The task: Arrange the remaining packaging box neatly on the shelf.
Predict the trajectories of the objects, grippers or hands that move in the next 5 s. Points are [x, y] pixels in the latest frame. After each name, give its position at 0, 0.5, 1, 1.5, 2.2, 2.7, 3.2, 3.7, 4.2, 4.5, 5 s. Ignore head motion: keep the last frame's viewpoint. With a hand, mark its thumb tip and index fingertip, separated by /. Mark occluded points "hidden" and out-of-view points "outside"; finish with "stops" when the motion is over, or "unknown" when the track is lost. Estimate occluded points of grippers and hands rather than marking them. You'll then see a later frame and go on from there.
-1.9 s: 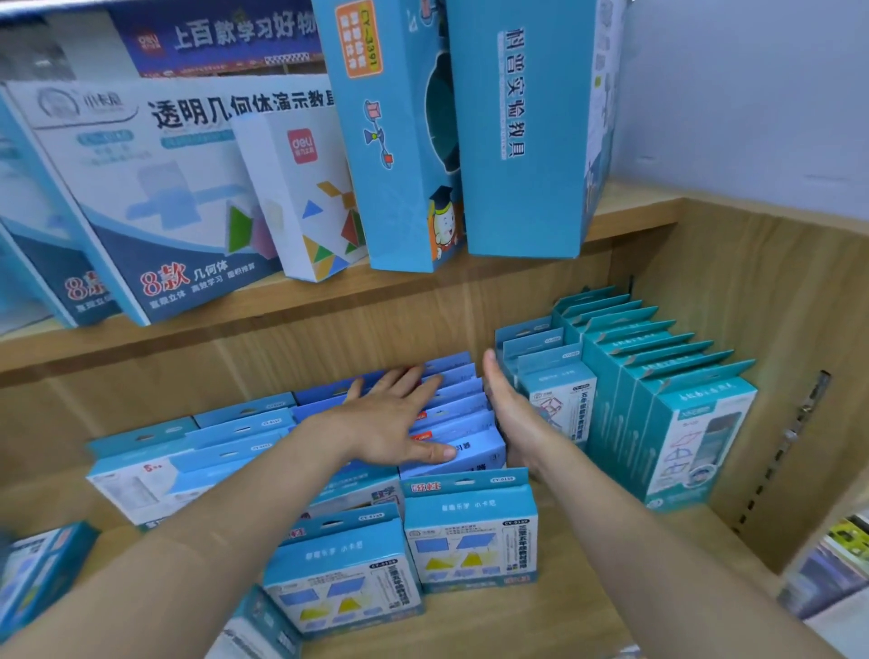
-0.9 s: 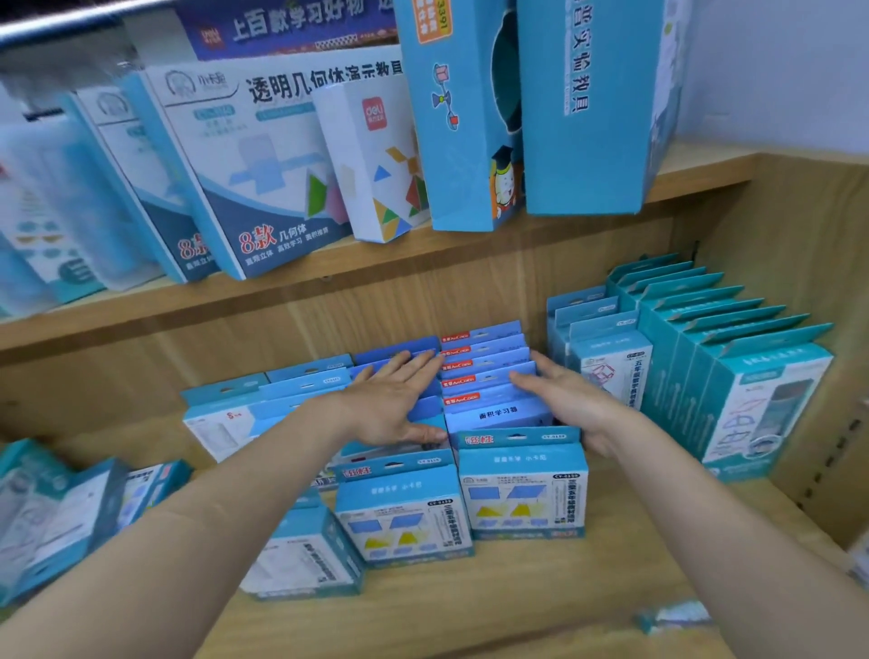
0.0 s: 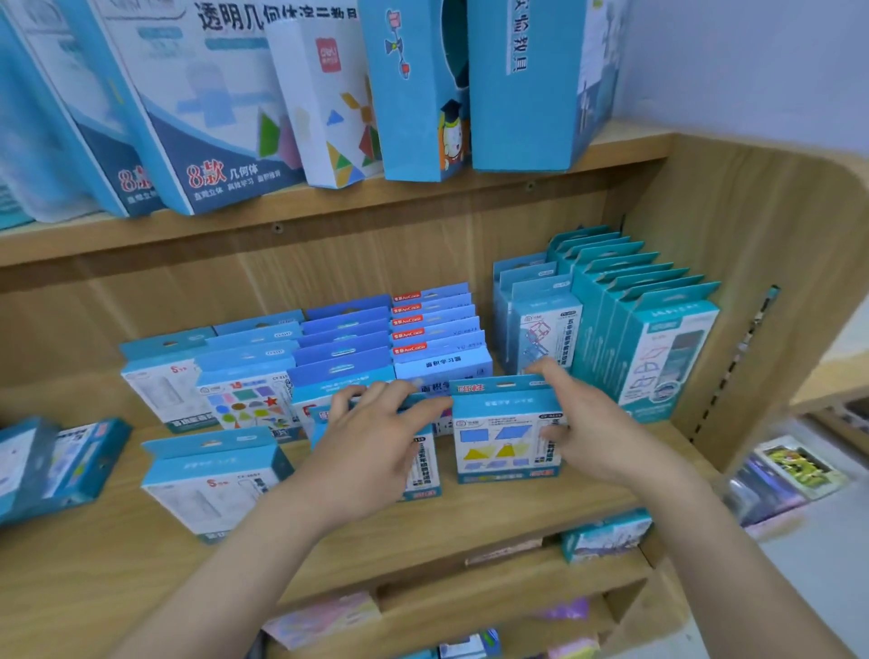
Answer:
teal box with blue and yellow shapes: [414, 462] [385, 459] stops
left hand: [418, 440]/[454, 390] [536, 288]/[535, 262] [525, 286]/[517, 286] [440, 263]/[457, 253] [166, 389]/[170, 363] [340, 382]/[314, 329] [328, 402]/[339, 330] [348, 397]/[339, 324] [243, 347]/[245, 320] [214, 410]/[212, 328] [239, 388]/[231, 316]
right hand: [538, 427]/[520, 378] [578, 349]/[573, 326] [567, 333]/[568, 309] [548, 317]/[546, 281] [323, 418]/[319, 364] [442, 332]/[453, 302] [454, 380]/[440, 311] [474, 373]/[450, 312] [426, 348]/[422, 282] [323, 371]/[326, 309] [300, 401]/[307, 330]

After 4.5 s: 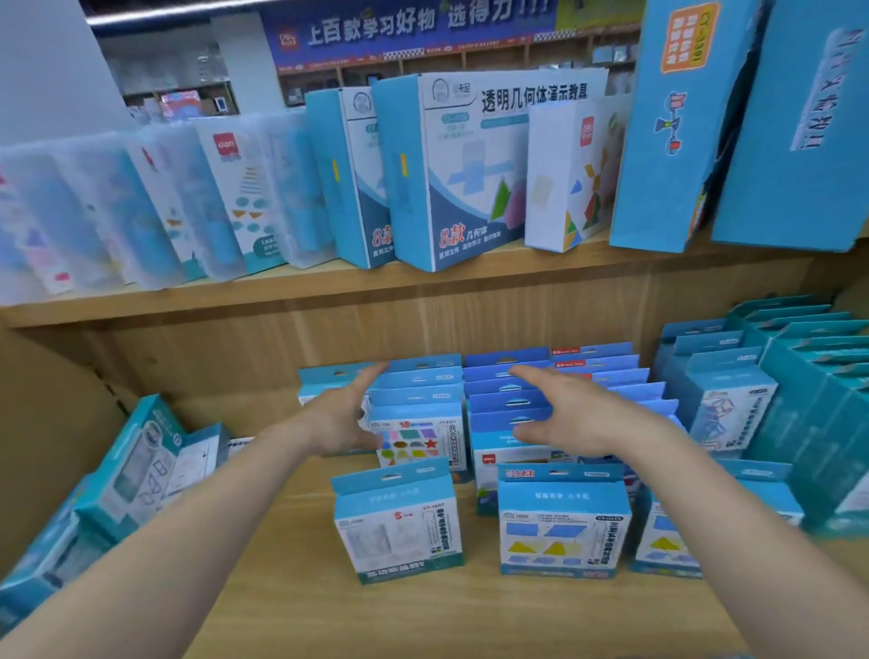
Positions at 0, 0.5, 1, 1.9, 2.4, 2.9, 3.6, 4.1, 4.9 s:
teal and white box with red 5: [399, 523] [399, 523] [399, 523] [402, 508] [331, 431] [349, 419] [340, 418] stops
tall teal geometry demonstrator box: [133, 466] [133, 466] [133, 466] [133, 466] [133, 466] [133, 466] [152, 441] [156, 456] [251, 563]
blue box with wireframe cuboid pictures: [197, 462] [197, 462] [197, 462] [197, 462] [197, 462] [197, 462] [202, 472] [214, 486] [324, 509]
left hand: [387, 443]/[386, 362] [404, 423]/[404, 352] [357, 391]/[365, 372] [377, 527]/[367, 489] [304, 436]/[289, 407] [336, 435]/[319, 429] [131, 508]/[134, 478] [85, 484]/[91, 453] [167, 636]/[205, 613]
right hand: [508, 424]/[505, 359] [476, 450]/[479, 376] [451, 423]/[458, 370] [512, 492]/[503, 427] [329, 516]/[340, 453] [318, 473]/[351, 411] [178, 506]/[184, 477] [184, 458]/[180, 455] [283, 494]/[294, 466]

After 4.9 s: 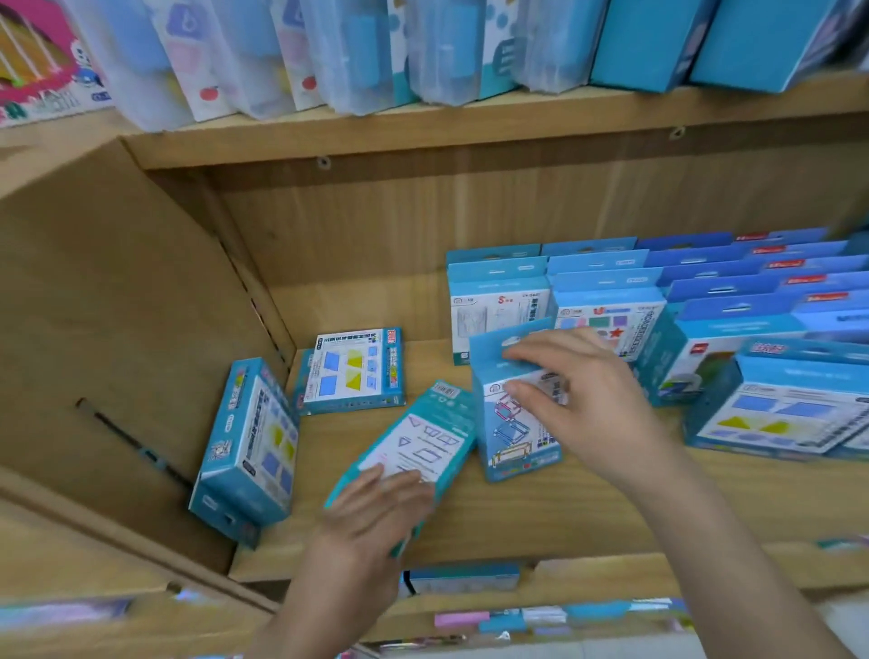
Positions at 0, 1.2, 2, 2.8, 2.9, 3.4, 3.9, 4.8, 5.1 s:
teal box with blue and yellow shapes: [855, 432] [855, 432] [855, 432] [855, 432] [855, 432] [855, 432] [855, 432] outside outside
teal box with blue and yellow shapes: [781, 404] [781, 404] [781, 404] [781, 404] [781, 404] [781, 404] [781, 404] [782, 399] [753, 402]
tall teal geometry demonstrator box: [407, 455] [458, 427] stops
blue box with wireframe cuboid pictures: [519, 401] [601, 438] [690, 394] outside outside outside outside outside outside
left hand: [391, 523]/[435, 502] [573, 437]/[571, 410] [664, 438]/[646, 359] outside outside outside outside [827, 373]/[866, 308] [801, 410]/[799, 313]
right hand: [509, 383]/[505, 354] [620, 406]/[628, 372] [791, 388]/[784, 331] outside outside outside outside outside outside

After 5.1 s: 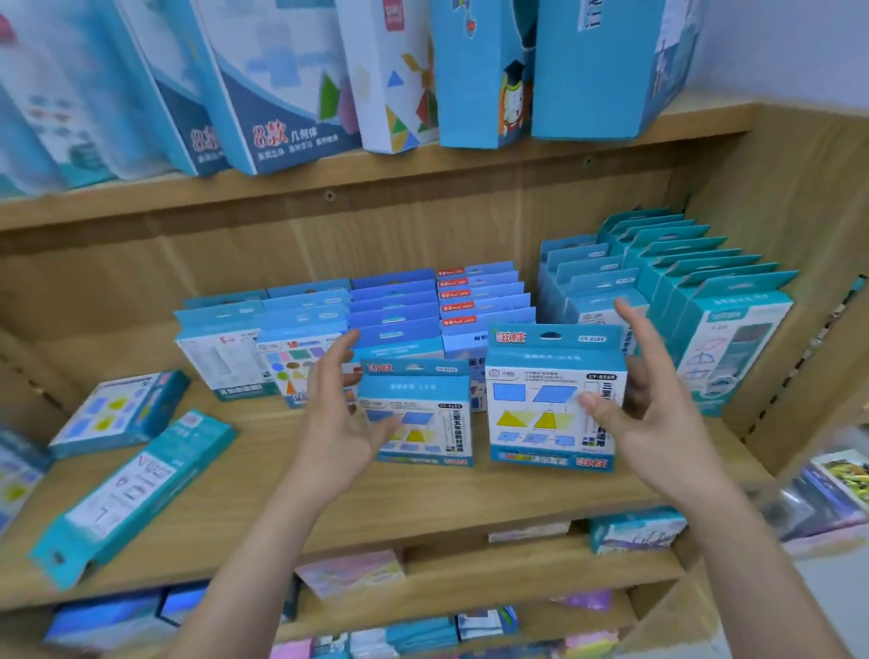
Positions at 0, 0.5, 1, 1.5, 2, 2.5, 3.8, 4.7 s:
teal box with blue and yellow shapes: [554, 398] [487, 392] [240, 312] [28, 334] [107, 351] [139, 402] [81, 396] outside
teal box with blue and yellow shapes: [418, 414] [309, 453] [261, 471] stops
tall teal geometry demonstrator box: [136, 495] [136, 495] [107, 468] [50, 499] outside stops
teal box with blue and yellow shapes: [119, 412] [119, 412] [119, 412] [119, 412] [121, 400] [54, 341] [92, 507] [54, 470]
left hand: [403, 419]/[366, 336] [276, 460]/[252, 405] [143, 501]/[132, 439] [95, 563]/[108, 484] [155, 427]/[122, 379] [6, 369]/outside outside/[38, 539] outside
right hand: [580, 393]/[611, 308] [515, 375]/[543, 343] [255, 316]/[340, 228] [69, 350]/[63, 305] [133, 351]/[133, 313] [154, 378]/[173, 339] [102, 383]/[90, 348] outside/[40, 322]

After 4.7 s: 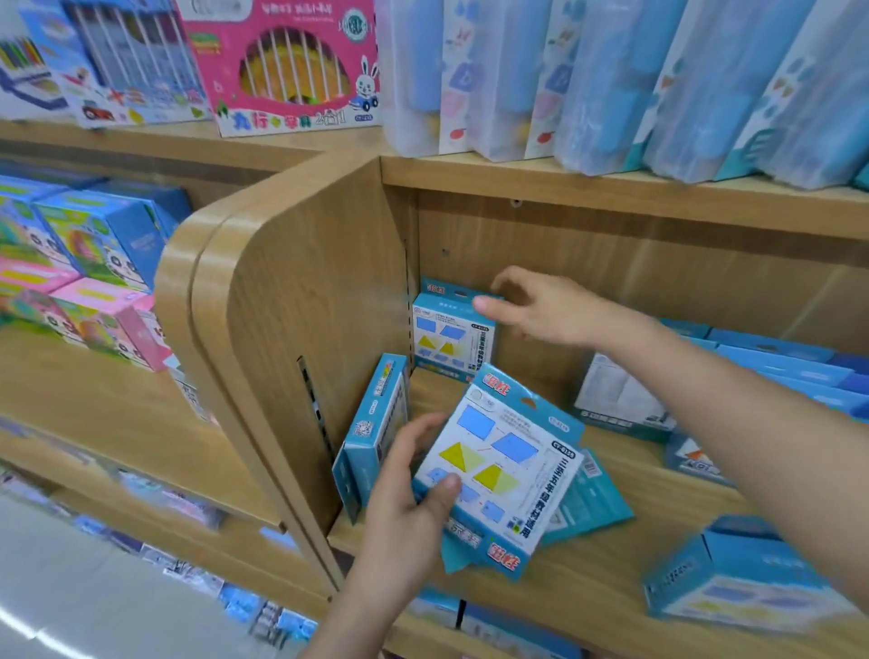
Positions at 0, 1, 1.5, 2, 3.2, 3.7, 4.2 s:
teal box with blue and yellow shapes: [454, 330] [466, 294] stops
teal box with blue and yellow shapes: [500, 466] [453, 348] [454, 345] hidden [459, 310] stops
teal box with blue and yellow shapes: [375, 428] [390, 395] [406, 409] [480, 377] [458, 400] [453, 366] [452, 359]
left hand: [457, 471]/[453, 419] [400, 467]/[394, 412] [401, 427]/[379, 362] [464, 335]/[433, 247] [456, 428]/[472, 364] [453, 381]/[469, 331] [439, 380]/[453, 325]
right hand: [472, 303]/[494, 293] [469, 349]/[485, 303] [480, 333]/[499, 271] [502, 383]/[508, 344] [497, 365]/[502, 372] [485, 358]/[511, 336] [514, 375]/[521, 329]

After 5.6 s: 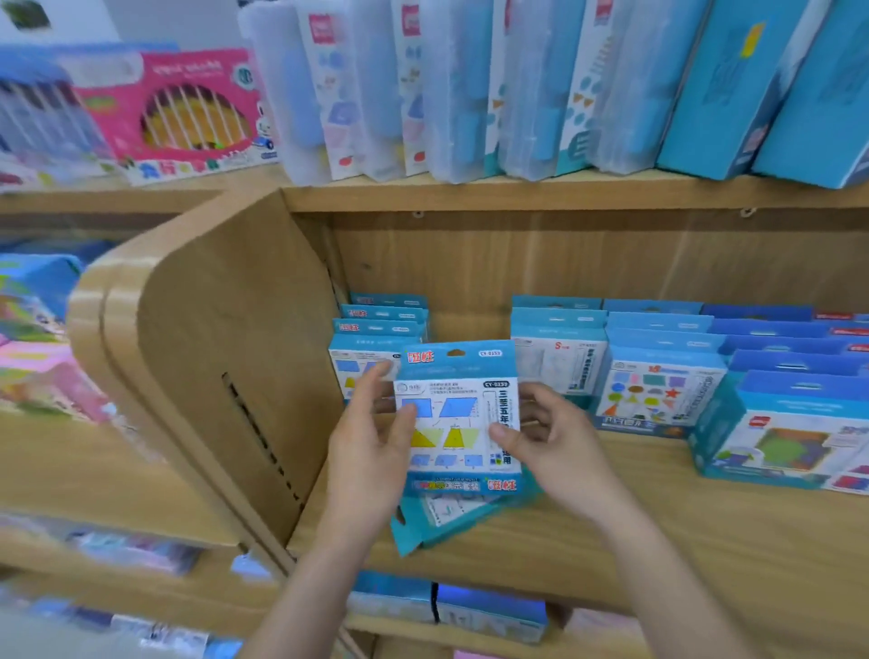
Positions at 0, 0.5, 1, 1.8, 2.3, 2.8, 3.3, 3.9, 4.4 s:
teal box with blue and yellow shapes: [458, 419] [378, 400] [374, 388] [369, 391] [369, 391] hidden hidden hidden hidden
tall teal geometry demonstrator box: [448, 514] [448, 514] [450, 489] [588, 411] [866, 486] outside outside outside outside
left hand: [409, 406]/[396, 366] [379, 438]/[377, 370] [367, 421]/[364, 367] [544, 472]/[525, 434] [704, 529]/[726, 494] outside outside outside outside
right hand: [488, 426]/[497, 394] [405, 416]/[407, 385] [466, 534]/[446, 443] [625, 383]/[539, 398] [850, 488]/outside outside outside outside outside

